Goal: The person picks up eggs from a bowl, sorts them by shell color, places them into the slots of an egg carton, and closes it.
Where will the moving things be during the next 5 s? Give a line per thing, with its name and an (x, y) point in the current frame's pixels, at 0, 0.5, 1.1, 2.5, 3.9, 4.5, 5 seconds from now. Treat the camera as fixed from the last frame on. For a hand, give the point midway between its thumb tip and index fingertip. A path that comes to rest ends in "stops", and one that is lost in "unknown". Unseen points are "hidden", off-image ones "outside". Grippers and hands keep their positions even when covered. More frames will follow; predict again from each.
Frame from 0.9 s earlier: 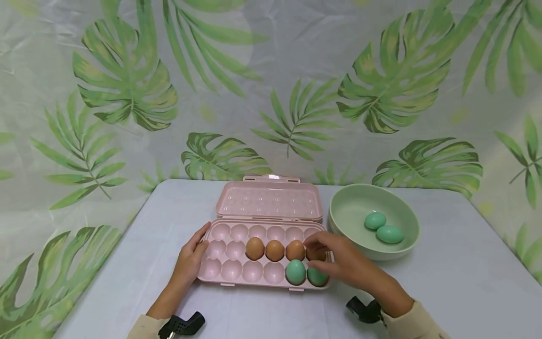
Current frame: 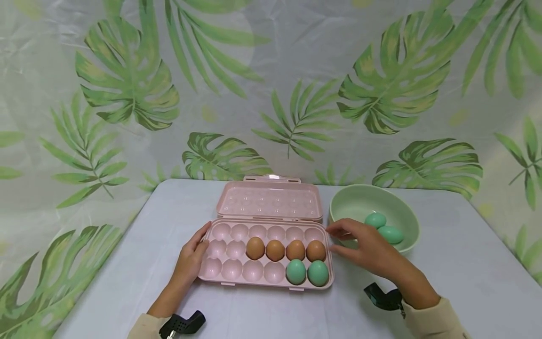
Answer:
green egg: (391, 234) (391, 234) (391, 234) (386, 235) (379, 239) stops
right hand: (331, 239) (346, 233) (363, 225) (375, 226) (370, 238) (372, 236) (373, 234)

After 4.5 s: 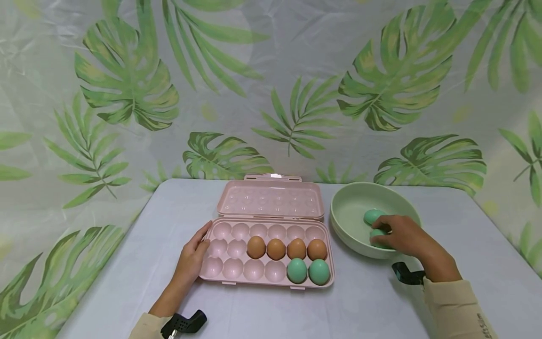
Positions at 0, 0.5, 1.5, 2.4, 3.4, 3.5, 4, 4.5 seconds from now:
green egg: (381, 238) (381, 237) (375, 227) (364, 220) (341, 224) (339, 225) (332, 227) (315, 232)
right hand: (373, 234) (375, 232) (369, 224) (359, 216) (341, 220) (340, 221) (333, 222) (317, 227)

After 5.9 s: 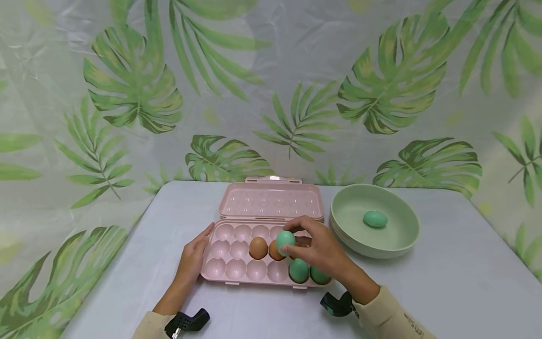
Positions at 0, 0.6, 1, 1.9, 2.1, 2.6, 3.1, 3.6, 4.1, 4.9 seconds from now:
green egg: (285, 242) (282, 251) (280, 256) (279, 261) (279, 263) (277, 269) stops
right hand: (286, 239) (280, 249) (278, 254) (277, 260) (278, 262) (278, 265) (280, 262) (287, 252) (294, 242) (315, 222)

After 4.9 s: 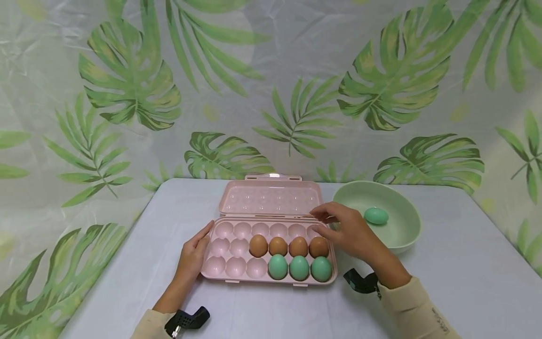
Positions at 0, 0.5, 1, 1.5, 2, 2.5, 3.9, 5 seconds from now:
right hand: (316, 221) (332, 212) (346, 206) (355, 203) (360, 201) (363, 201) (370, 207) (369, 211)

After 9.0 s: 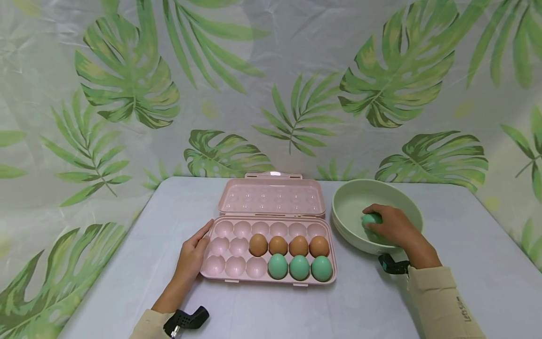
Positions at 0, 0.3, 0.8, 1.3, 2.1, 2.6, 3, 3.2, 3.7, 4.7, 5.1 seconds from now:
green egg: (372, 220) (371, 220) (372, 219) (372, 219) (371, 210) (368, 207) (366, 207) (365, 207) (361, 206) (345, 209) (342, 210)
right hand: (366, 218) (366, 217) (366, 215) (366, 214) (365, 207) (363, 204) (361, 203) (360, 203) (355, 202) (342, 205) (338, 208)

